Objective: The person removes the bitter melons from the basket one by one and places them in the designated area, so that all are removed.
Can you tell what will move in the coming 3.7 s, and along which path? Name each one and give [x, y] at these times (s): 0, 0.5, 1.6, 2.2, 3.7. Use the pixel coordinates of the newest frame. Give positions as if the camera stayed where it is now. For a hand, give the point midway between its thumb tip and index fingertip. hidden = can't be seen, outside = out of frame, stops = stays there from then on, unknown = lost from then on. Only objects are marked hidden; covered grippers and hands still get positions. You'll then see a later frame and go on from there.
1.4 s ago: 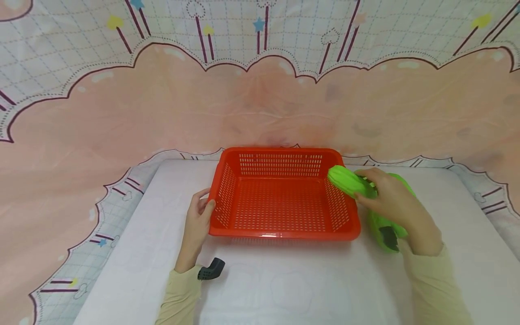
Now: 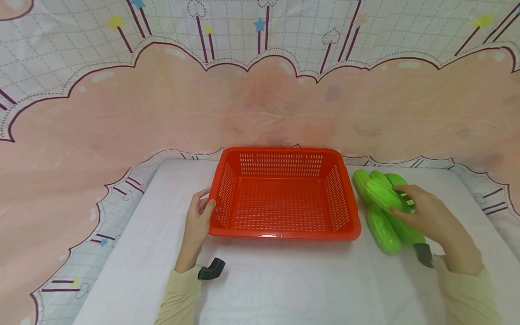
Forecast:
green bitter melon: [386, 198] [403, 202] [422, 215] [425, 223] [423, 225]
right hand: [385, 200] [400, 204] [422, 217] [425, 221] [420, 216]

